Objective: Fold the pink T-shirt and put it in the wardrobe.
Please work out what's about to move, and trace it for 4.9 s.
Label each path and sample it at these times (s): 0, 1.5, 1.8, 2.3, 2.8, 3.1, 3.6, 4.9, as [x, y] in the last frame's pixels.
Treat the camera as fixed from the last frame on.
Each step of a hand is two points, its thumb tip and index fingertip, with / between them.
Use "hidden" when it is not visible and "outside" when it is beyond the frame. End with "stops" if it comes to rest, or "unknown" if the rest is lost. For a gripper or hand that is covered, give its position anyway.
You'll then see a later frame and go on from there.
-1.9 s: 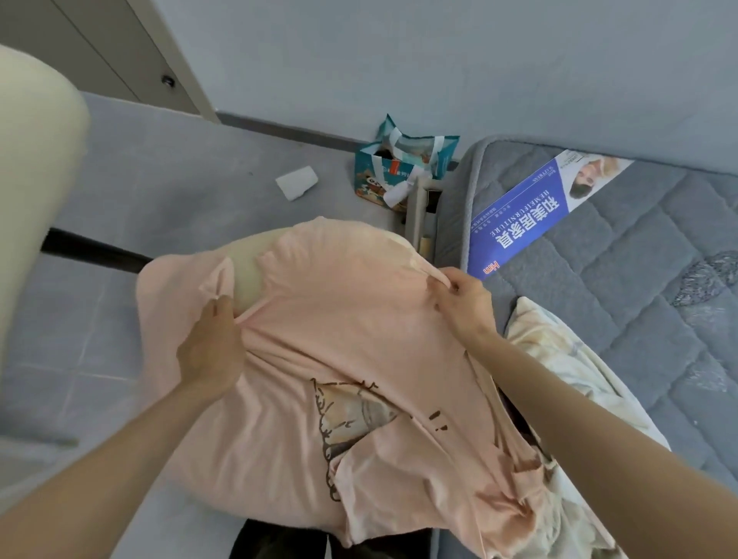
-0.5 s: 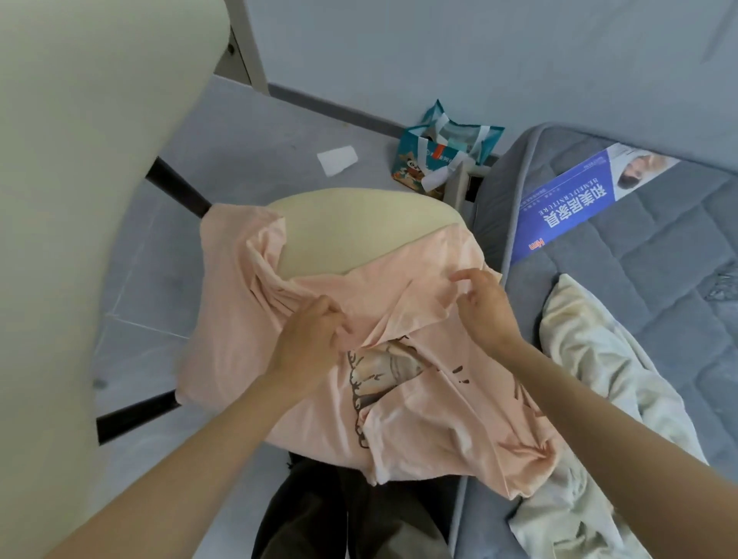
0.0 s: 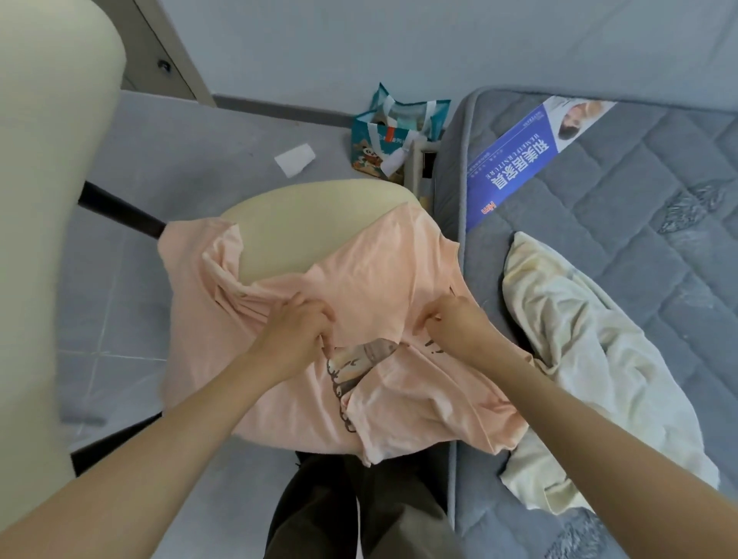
pink T-shirt: [346, 340] [365, 253] hidden hidden hidden [407, 374] [356, 259] [364, 318]
left hand: [321, 337]/[333, 351] outside unknown
right hand: [433, 321]/[414, 326] [648, 110]/[640, 65] unknown

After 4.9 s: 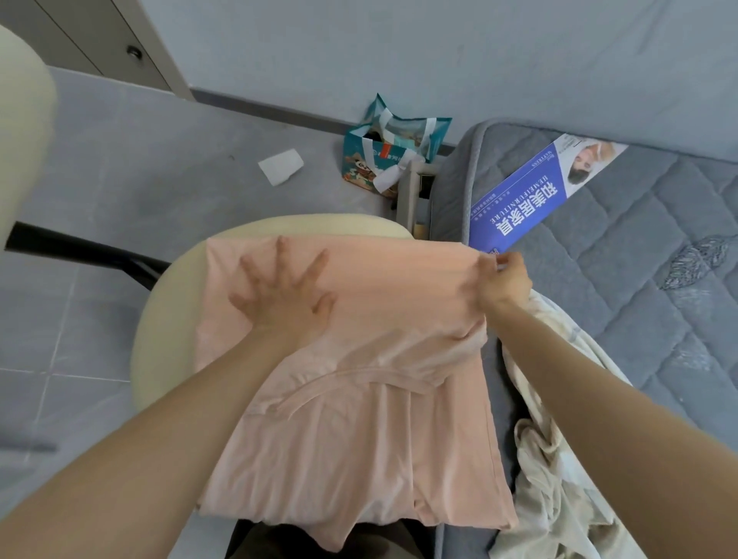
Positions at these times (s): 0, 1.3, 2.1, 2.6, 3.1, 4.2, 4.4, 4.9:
pink T-shirt: [352, 375] [302, 314] [306, 332] [313, 328] [316, 332] [341, 371] [334, 384] [295, 304]
left hand: [331, 290]/[321, 248] [152, 310]/[186, 268] [295, 346]/[305, 300] [285, 325]/[296, 277] [288, 289]/[307, 265] [306, 280]/[300, 285] [275, 277]/[243, 261] [155, 227]/[140, 205]
right hand: [494, 256]/[494, 261] [430, 253]/[409, 237] [348, 354]/[333, 305] [383, 373]/[379, 334] [401, 418]/[369, 378] [397, 306]/[408, 304] [413, 298]/[448, 281] [422, 228]/[435, 196]

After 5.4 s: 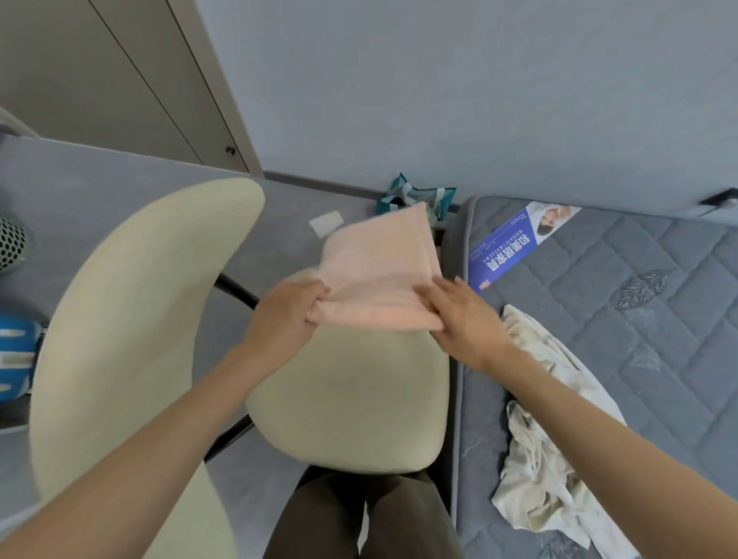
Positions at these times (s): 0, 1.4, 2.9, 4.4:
pink T-shirt: [378, 277] [378, 361] outside hidden
left hand: [313, 311]/[322, 295] [339, 338]/[319, 341] unknown
right hand: [432, 321]/[421, 293] [414, 334]/[433, 338] outside unknown

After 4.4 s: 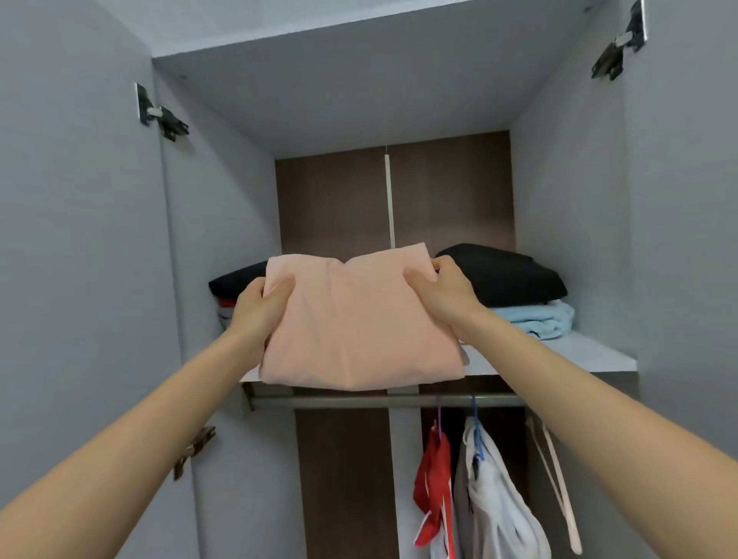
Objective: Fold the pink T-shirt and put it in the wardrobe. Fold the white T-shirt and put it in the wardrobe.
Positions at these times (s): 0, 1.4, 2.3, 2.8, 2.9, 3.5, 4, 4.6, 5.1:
pink T-shirt: [360, 323] [365, 298] [352, 298] [352, 298] [352, 298] hidden hidden hidden hidden
left hand: [287, 277]/[291, 284] [351, 274]/[355, 266] [391, 350]/[395, 321] outside outside unknown
right hand: [409, 266]/[421, 263] [378, 275]/[380, 267] [475, 363]/[466, 347] outside unknown

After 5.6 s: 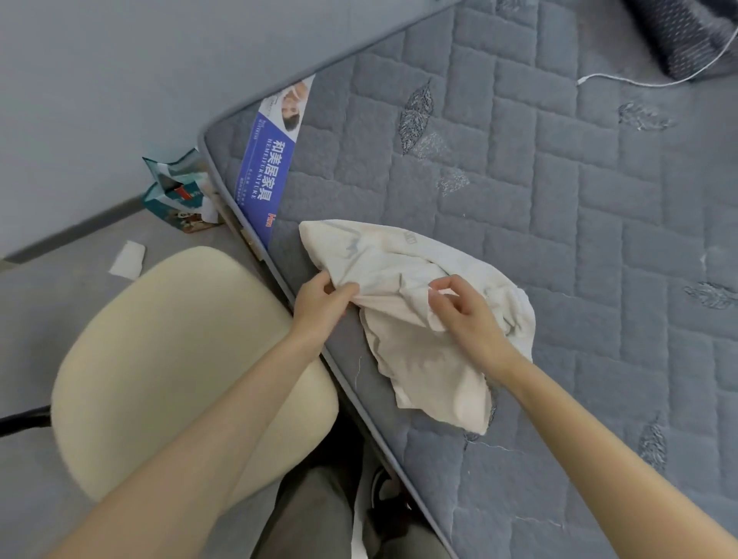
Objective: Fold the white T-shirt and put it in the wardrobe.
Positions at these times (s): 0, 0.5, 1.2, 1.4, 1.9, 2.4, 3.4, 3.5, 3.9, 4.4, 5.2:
white T-shirt: [421, 311] [513, 477] hidden hidden hidden hidden hidden hidden hidden hidden hidden
left hand: [356, 285]/[353, 292] [293, 384]/[285, 438] unknown
right hand: [430, 292]/[429, 298] [671, 411]/[670, 453] unknown

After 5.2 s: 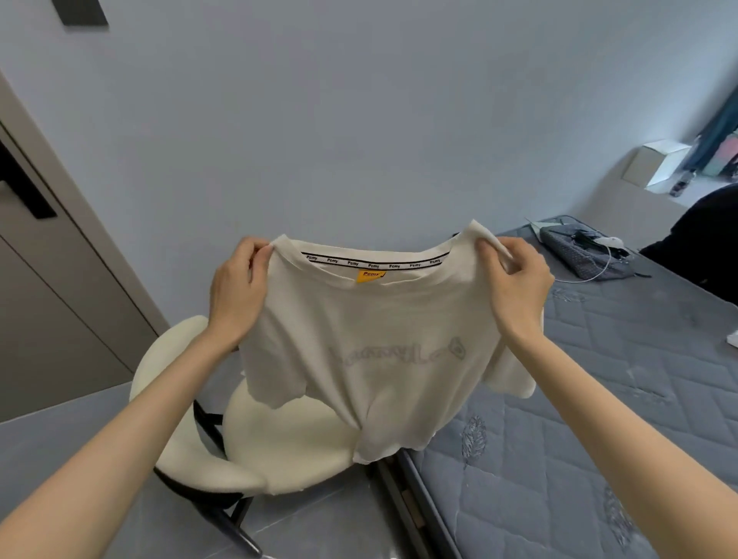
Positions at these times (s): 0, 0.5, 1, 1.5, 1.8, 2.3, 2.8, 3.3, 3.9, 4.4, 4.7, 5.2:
white T-shirt: [386, 352] [387, 380] [386, 375] [410, 320] [409, 342] [408, 362] [403, 365] [409, 341] [409, 343] [413, 344] stops
left hand: [265, 247]/[269, 254] [269, 199]/[269, 203] [335, 294]/[325, 293] [367, 260]/[359, 260] [381, 311]/[381, 299] [382, 332]/[381, 322] [367, 311]/[361, 311] [393, 304]/[397, 290] [445, 343]/[447, 329] [465, 363]/[464, 337] [462, 372]/[465, 337] [461, 371]/[466, 336]
right hand: [486, 237]/[483, 243] [507, 225]/[500, 230] [467, 289]/[462, 296] [456, 260]/[452, 265] [455, 322]/[461, 322] [450, 343]/[457, 336] [444, 322]/[444, 322] [465, 309]/[469, 301] [495, 338]/[496, 344] [512, 357]/[510, 367] [520, 350]/[517, 346] [512, 356]/[526, 367]

